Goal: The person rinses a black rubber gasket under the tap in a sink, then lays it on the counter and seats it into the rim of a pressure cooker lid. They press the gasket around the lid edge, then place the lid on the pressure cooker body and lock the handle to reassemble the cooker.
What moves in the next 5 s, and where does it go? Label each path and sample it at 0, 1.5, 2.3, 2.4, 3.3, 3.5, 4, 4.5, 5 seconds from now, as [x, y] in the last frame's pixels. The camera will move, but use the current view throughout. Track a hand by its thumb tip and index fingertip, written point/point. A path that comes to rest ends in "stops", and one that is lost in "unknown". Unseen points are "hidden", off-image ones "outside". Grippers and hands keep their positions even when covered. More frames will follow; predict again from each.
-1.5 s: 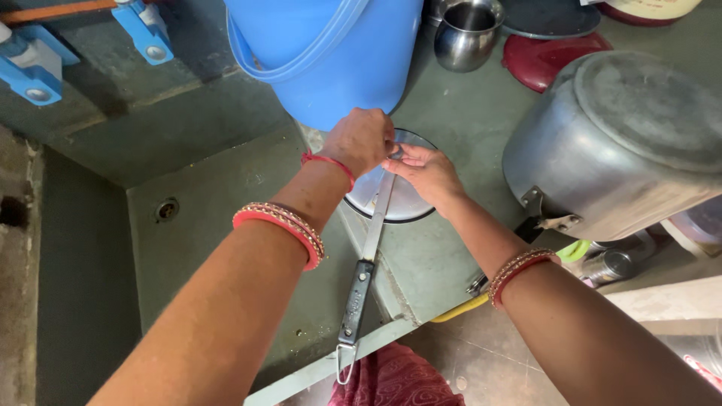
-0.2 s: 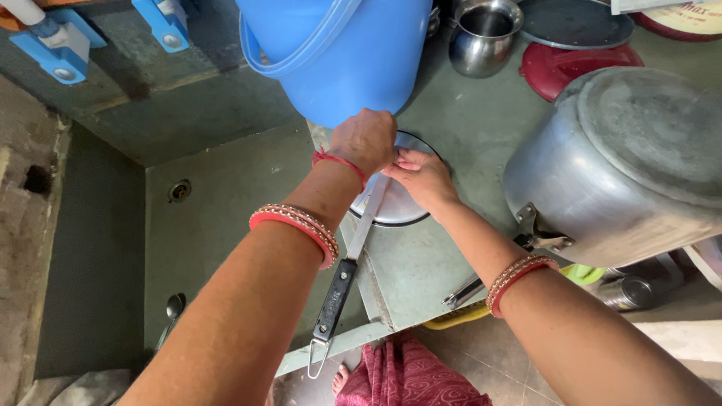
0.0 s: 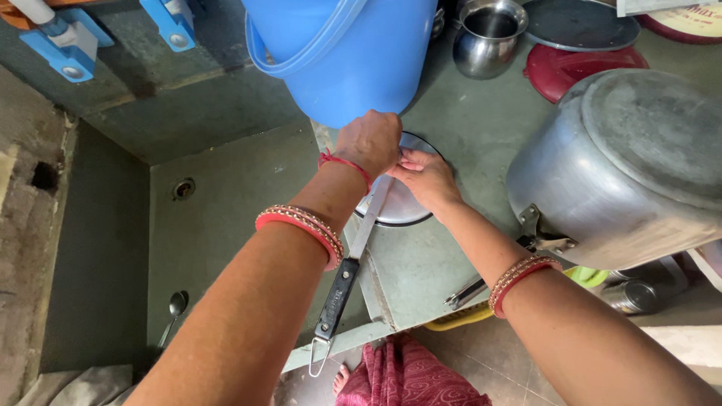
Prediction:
left hand: [393, 153]/[386, 142] [394, 156]/[394, 142] [402, 151]/[382, 133] [400, 150]/[382, 130] [390, 152]/[382, 129] [390, 151]/[383, 129] [394, 149]/[400, 148] [397, 147]/[382, 133] [399, 151]/[384, 132]

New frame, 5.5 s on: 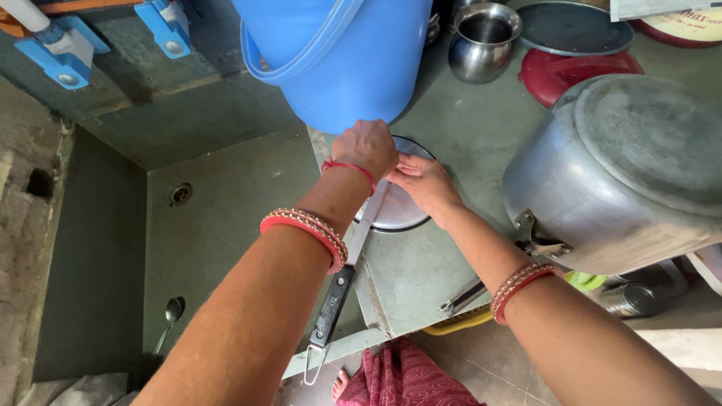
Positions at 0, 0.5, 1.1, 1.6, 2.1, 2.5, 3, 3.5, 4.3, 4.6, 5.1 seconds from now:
left hand: [387, 152]/[378, 146] [387, 157]/[390, 154] [386, 152]/[378, 145] [393, 146]/[389, 138] [394, 151]/[382, 133] [388, 157]/[383, 133] [397, 157]/[386, 131] [395, 157]/[387, 132] [391, 157]/[396, 146] [395, 152]/[402, 148] [395, 153]/[387, 128]

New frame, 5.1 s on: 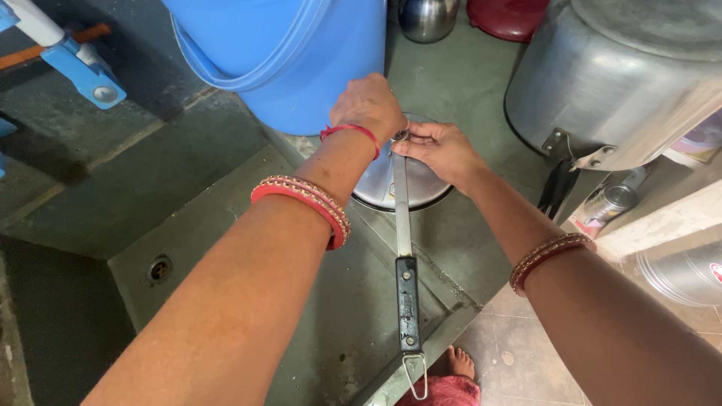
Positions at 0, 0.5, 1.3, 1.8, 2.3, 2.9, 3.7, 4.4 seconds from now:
pressure cooker lid with black handle: [400, 165] [400, 165] [397, 170] [386, 172] [397, 145] [352, 198] [187, 225] outside
black rubber gasket ring: [414, 209] [414, 209] [414, 209] [424, 215] [471, 202] [435, 168] [79, 154] outside
left hand: [402, 125]/[381, 103] [395, 114]/[380, 96] [390, 130]/[388, 125] [408, 198]/[367, 178] [405, 207]/[323, 165] [347, 230]/[241, 212] [215, 258]/[83, 272] outside
right hand: [395, 147]/[394, 132] [394, 147]/[391, 136] [391, 156]/[390, 144] [418, 166]/[399, 148] [461, 86]/[448, 76] [400, 120]/[362, 111] [188, 155]/[182, 132] outside

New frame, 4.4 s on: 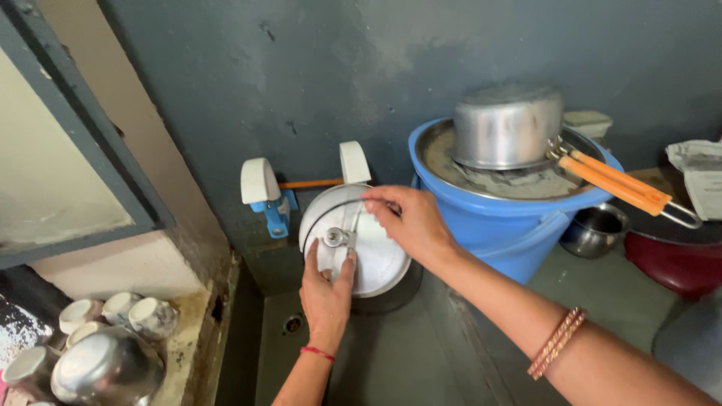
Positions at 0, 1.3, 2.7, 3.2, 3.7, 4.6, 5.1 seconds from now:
pressure cooker lid with black handle: [354, 240] [441, 292] [691, 393] [686, 380] [649, 362] outside outside
black rubber gasket ring: [342, 204] [433, 257] outside outside outside outside outside
aluminium pressure cooker body: [694, 350] [694, 350] outside outside [696, 380] outside outside
left hand: [351, 261]/[317, 243] [441, 318]/[386, 256] outside/[630, 388] [693, 394]/[625, 374] [658, 376]/[592, 357] outside/[655, 352] outside/[686, 323]
right hand: [372, 207]/[368, 198] [454, 259]/[454, 248] outside outside outside/[556, 402] outside outside

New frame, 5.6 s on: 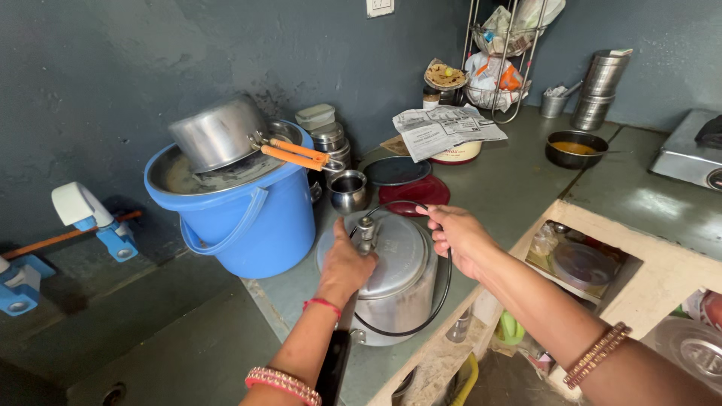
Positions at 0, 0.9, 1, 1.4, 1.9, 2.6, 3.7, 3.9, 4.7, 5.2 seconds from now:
pressure cooker lid with black handle: [373, 251] [377, 240] [378, 237] [382, 243] [380, 240] [381, 241] [377, 242] [375, 242] [382, 241] [381, 243]
black rubber gasket ring: [444, 288] [409, 303] [407, 302] [402, 304] [398, 305] [387, 305] [384, 281] [380, 282] [386, 277] [385, 279]
left hand: [373, 258]/[333, 216] [390, 240]/[377, 233] [391, 233]/[381, 227] [393, 232]/[381, 225] [367, 235]/[344, 234] [337, 239]/[332, 246] [357, 221]/[347, 210] [361, 221]/[345, 207] [359, 224]/[347, 212] [359, 226]/[347, 213]
right hand: [432, 208]/[422, 211] [392, 225]/[389, 215] [396, 221]/[393, 211] [403, 224]/[400, 216] [400, 225]/[400, 217] [401, 226]/[402, 218] [395, 228]/[400, 212] [396, 227]/[402, 210] [428, 227]/[421, 220] [426, 226]/[418, 219]

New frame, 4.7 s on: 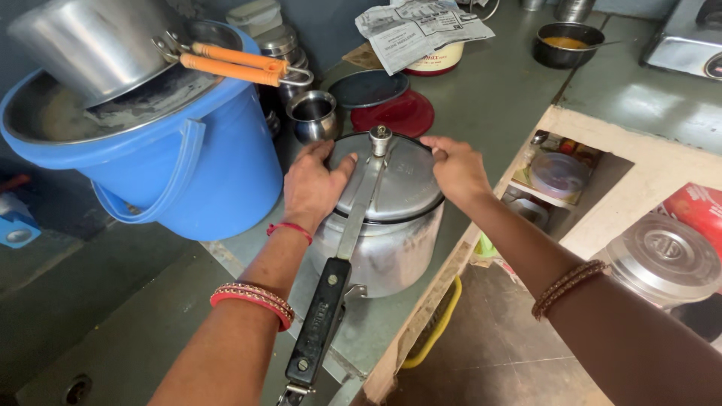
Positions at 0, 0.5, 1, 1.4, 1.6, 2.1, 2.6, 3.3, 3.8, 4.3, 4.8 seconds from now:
pressure cooker lid with black handle: [381, 177] [381, 179] [381, 179] [379, 178] [379, 178] [381, 177] [383, 180] [384, 183] [406, 144] [491, 32] [474, 8]
black rubber gasket ring: [393, 221] [392, 223] [392, 222] [390, 222] [391, 222] [391, 221] [393, 224] [397, 228] [436, 190] [445, 34] [388, 7]
left hand: [352, 158]/[330, 144] [352, 160]/[331, 145] [361, 161]/[333, 142] [360, 163]/[333, 138] [360, 164]/[333, 140] [360, 163]/[332, 143] [361, 165]/[331, 139] [369, 175]/[315, 144] [404, 181]/[368, 176] [414, 83]/[436, 123] [386, 93]/[407, 138]
right hand: [438, 150]/[426, 143] [437, 150]/[423, 142] [437, 148]/[425, 142] [438, 147]/[420, 139] [423, 146]/[403, 138] [406, 147]/[395, 134] [406, 149]/[396, 137] [406, 151]/[427, 165] [453, 86]/[448, 87] outside outside

